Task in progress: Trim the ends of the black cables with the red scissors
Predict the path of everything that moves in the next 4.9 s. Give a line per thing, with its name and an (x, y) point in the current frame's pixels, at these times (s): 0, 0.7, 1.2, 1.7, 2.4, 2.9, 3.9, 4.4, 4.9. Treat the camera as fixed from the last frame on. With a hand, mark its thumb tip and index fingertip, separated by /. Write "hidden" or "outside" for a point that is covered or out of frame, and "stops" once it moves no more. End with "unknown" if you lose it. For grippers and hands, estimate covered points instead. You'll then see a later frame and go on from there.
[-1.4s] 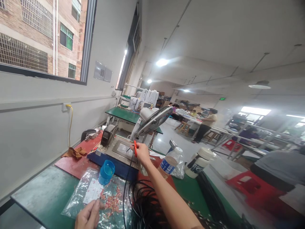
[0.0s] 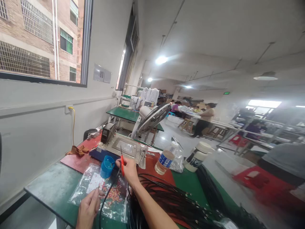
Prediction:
red scissors: (122, 163) (189, 188) (128, 198) (123, 204) (121, 203) (130, 195) (120, 201) (125, 201) (128, 196)
black cable: (106, 196) (152, 189) hidden hidden hidden hidden hidden hidden hidden
left hand: (98, 190)/(103, 194) (103, 194)/(103, 194) (118, 209)/(115, 222) (107, 191)/(106, 191) (112, 188)/(109, 190) (120, 204)/(119, 201) (108, 198)/(107, 203) (110, 198)/(108, 199) (120, 202)/(119, 206)
right hand: (118, 162)/(116, 162) (182, 185)/(183, 190) (119, 208)/(118, 211) (116, 212)/(125, 210) (117, 210)/(129, 211) (124, 191)/(122, 206) (120, 200)/(123, 202) (118, 199)/(126, 207) (122, 200)/(124, 206)

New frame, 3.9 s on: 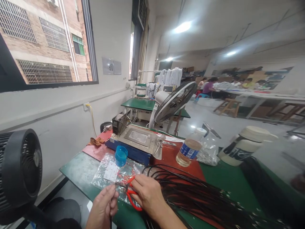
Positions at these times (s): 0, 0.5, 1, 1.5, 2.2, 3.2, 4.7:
red scissors: (130, 188) (134, 189) (136, 185) (136, 187) (136, 190) (136, 188) (136, 187)
black cable: (111, 218) (112, 215) (121, 217) (121, 221) (117, 223) (120, 213) (118, 217)
left hand: (115, 185)/(116, 189) (118, 184)/(118, 185) (128, 190)/(129, 192) (125, 189)/(127, 197) (126, 191)/(125, 203) (125, 189)/(127, 190) (124, 190)/(125, 184)
right hand: (129, 187)/(133, 189) (127, 187)/(136, 194) (128, 188)/(133, 193) (130, 183)/(131, 199) (128, 184)/(132, 203) (129, 184)/(130, 200) (129, 182)/(129, 198)

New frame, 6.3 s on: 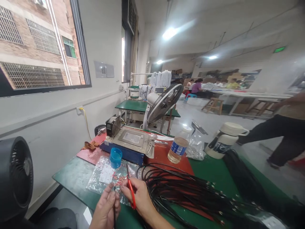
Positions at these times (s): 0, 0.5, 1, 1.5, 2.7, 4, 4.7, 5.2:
red scissors: (131, 187) (118, 210) (125, 153) (120, 151) (133, 132) stops
black cable: (114, 213) (113, 218) (136, 180) (132, 180) (135, 164) stops
left hand: (116, 191)/(113, 184) (116, 194)/(114, 188) (92, 172)/(93, 174) (93, 173)/(95, 175) stops
right hand: (122, 186)/(124, 192) (119, 211)/(112, 209) (119, 151)/(123, 158) (119, 151)/(121, 156) (132, 132)/(133, 134) stops

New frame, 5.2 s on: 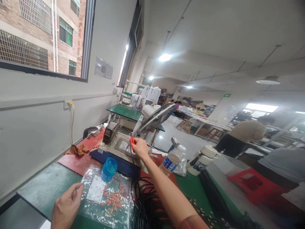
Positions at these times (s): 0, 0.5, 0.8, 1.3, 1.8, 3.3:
red scissors: (132, 142) (133, 146) (124, 163) (121, 171) (115, 225) outside
black cable: (132, 178) (142, 179) (143, 199) (122, 207) outside outside
left hand: (83, 189)/(82, 189) (82, 188)/(82, 189) (82, 188)/(82, 191) (77, 188)/(76, 187) (107, 206)/(117, 208) (107, 217)/(101, 209)
right hand: (131, 142)/(131, 144) (128, 143)/(129, 149) (120, 161)/(119, 163) (119, 168)/(117, 172) (115, 227)/(109, 219) outside

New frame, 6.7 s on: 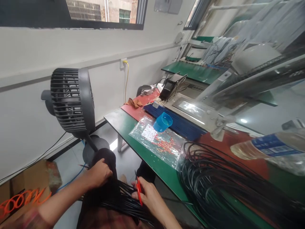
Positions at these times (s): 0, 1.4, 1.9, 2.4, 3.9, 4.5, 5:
red scissors: (139, 188) (201, 172) (182, 158) (198, 153) (182, 157) (184, 153) (201, 154)
bunch of black cables: (122, 200) hidden hidden (160, 151) (159, 142) (160, 142) (167, 151)
right hand: (136, 194)/(136, 189) (189, 164)/(182, 175) (172, 160)/(168, 159) (191, 152)/(182, 152) (175, 156)/(188, 162) (175, 150)/(185, 160) (198, 150)/(187, 159)

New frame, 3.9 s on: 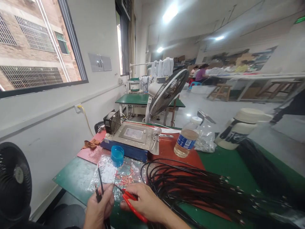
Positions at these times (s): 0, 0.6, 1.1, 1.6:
red scissors: (129, 200) (130, 193) (134, 190) (133, 193)
bunch of black cables: (101, 196) (104, 193) (111, 204) (111, 207)
left hand: (112, 184)/(113, 186) (115, 185)/(117, 186) (122, 198)/(124, 203) (122, 199)/(123, 210)
right hand: (121, 203)/(136, 204) (119, 196)/(134, 201) (125, 190)/(129, 202) (125, 192)/(130, 207)

